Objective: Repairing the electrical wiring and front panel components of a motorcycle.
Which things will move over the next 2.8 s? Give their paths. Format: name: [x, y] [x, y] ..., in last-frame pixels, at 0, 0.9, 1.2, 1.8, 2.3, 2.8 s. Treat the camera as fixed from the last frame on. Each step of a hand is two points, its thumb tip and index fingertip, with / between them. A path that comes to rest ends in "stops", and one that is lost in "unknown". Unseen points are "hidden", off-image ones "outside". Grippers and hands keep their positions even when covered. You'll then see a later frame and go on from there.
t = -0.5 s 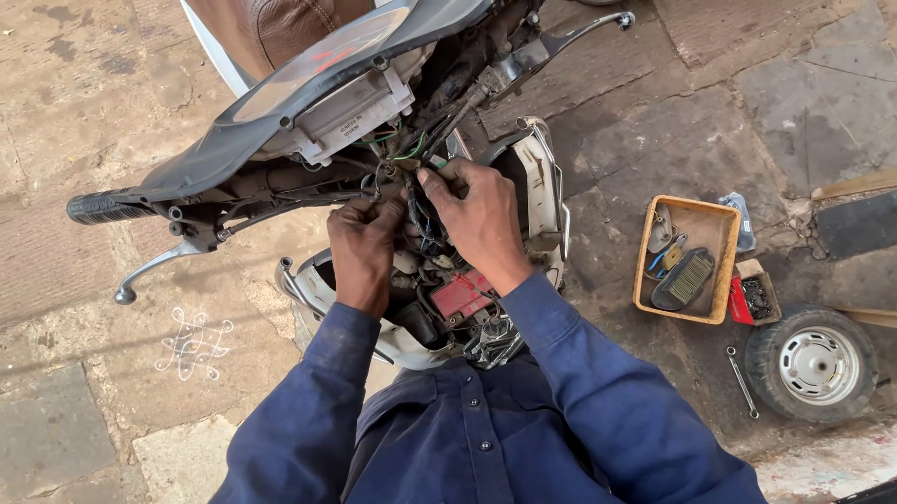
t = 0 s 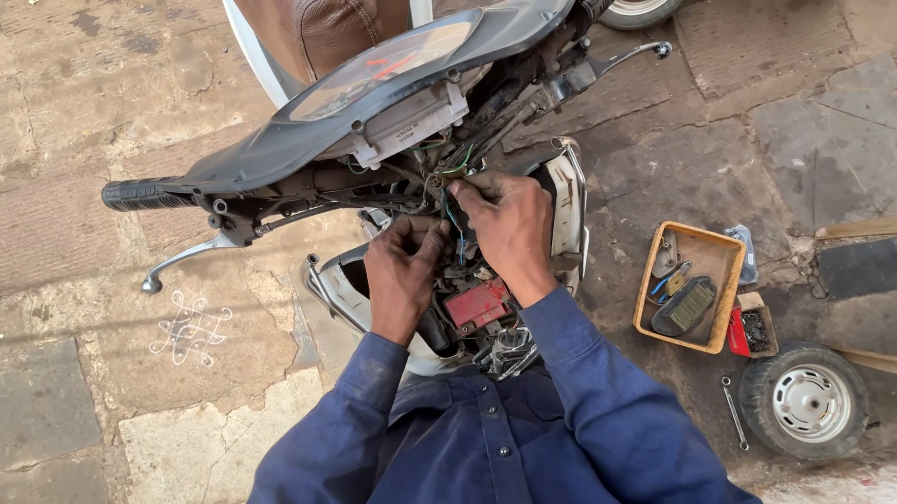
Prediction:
thin black wire: [443, 210] [433, 213] [412, 216] [420, 225] [424, 230] [429, 231]
left hand: [443, 224]/[442, 227] [432, 232]/[433, 213] [405, 229]/[417, 234] [416, 242]/[426, 240] [421, 246]/[432, 242] [424, 248]/[435, 245]
right hand: [455, 188]/[461, 185] [523, 262]/[520, 259] [533, 320]/[539, 311] [500, 296]/[526, 305] [514, 327]/[533, 301] [511, 336]/[527, 301]

